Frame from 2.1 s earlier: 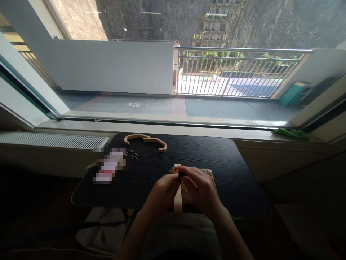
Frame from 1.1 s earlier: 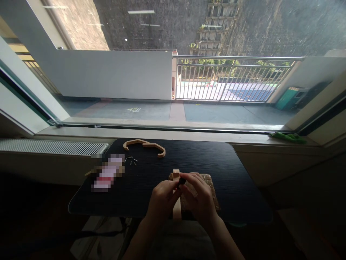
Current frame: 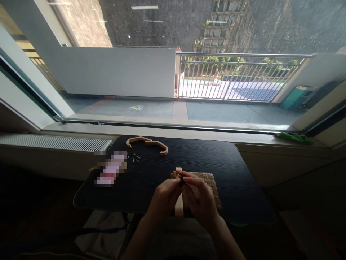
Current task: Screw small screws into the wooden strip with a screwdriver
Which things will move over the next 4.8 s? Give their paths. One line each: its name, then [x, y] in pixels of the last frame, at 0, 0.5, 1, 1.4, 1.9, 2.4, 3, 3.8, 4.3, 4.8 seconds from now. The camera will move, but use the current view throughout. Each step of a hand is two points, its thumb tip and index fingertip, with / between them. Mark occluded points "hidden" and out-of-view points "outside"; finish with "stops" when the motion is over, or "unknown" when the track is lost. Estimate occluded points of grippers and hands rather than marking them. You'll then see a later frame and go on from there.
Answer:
left hand: [181, 187]/[184, 187] [180, 186]/[186, 187] [181, 187]/[184, 182] [181, 187]/[185, 184] [173, 189]/[179, 191] [176, 191]/[180, 191] [175, 190]/[180, 190] [176, 188]/[179, 187] [175, 187]/[177, 181] [175, 186]/[177, 181]
right hand: [186, 186]/[183, 182] [184, 185]/[182, 183] [184, 184]/[182, 182] [185, 184]/[175, 176] [186, 180]/[179, 174] [185, 180]/[177, 174] [183, 180]/[182, 177] [187, 183]/[180, 174] [185, 183]/[181, 175] [186, 183]/[178, 170]

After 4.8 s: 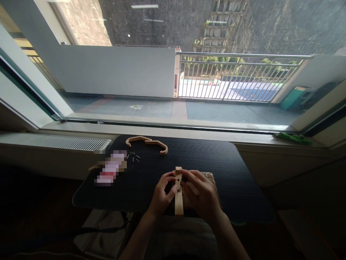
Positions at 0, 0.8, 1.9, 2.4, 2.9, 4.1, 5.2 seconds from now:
small black screwdriver: [184, 179] [184, 178] [176, 181] [176, 177] [179, 176] [181, 177] [183, 177]
right hand: [186, 182]/[179, 170] [186, 180]/[178, 168] [176, 181]/[166, 172] [179, 179]/[169, 167] [182, 178]/[173, 166] [182, 180]/[175, 168] [184, 179]/[177, 167]

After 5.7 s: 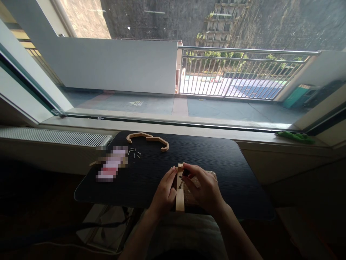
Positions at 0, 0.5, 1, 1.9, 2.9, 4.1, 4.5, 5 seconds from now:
right hand: [186, 177]/[182, 165] [186, 174]/[183, 167] [186, 176]/[187, 178] [191, 180]/[190, 179] [184, 176]/[187, 176] [185, 172]/[193, 177] [192, 175]/[191, 174] [186, 177]/[185, 178]

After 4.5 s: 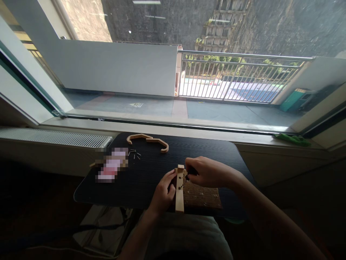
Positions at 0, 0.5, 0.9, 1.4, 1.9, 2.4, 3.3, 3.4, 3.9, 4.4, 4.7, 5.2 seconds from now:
small black screwdriver: [187, 178] [184, 177] [180, 182] [181, 177] [181, 178] [181, 181] [182, 176] stops
right hand: [191, 175]/[190, 175] [185, 178]/[185, 179] [181, 183]/[182, 184] [182, 179]/[182, 179] [182, 178]/[181, 177] [176, 175]/[180, 174] [179, 173]/[182, 174] [181, 177]/[180, 173] [182, 173]/[183, 173] [180, 175]/[182, 172] [181, 173]/[182, 172] [180, 172]/[183, 171]

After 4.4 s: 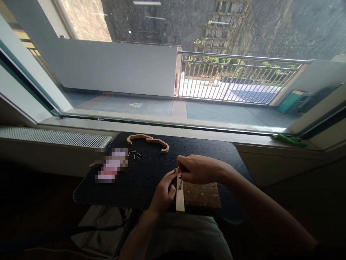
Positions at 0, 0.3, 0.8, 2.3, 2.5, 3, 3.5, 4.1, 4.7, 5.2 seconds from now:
small black screwdriver: [182, 175] [182, 174] [183, 174] [181, 178] [181, 178] [179, 178] [183, 178] [184, 179] [185, 180] [184, 184]
right hand: [181, 175]/[182, 172] [182, 173]/[182, 172] [180, 172]/[183, 171] [179, 171]/[182, 176] [178, 170]/[184, 175] [180, 177]/[181, 176] [184, 179]/[183, 179] [184, 178]/[185, 179] [187, 178]/[186, 179] [186, 183]/[184, 183]

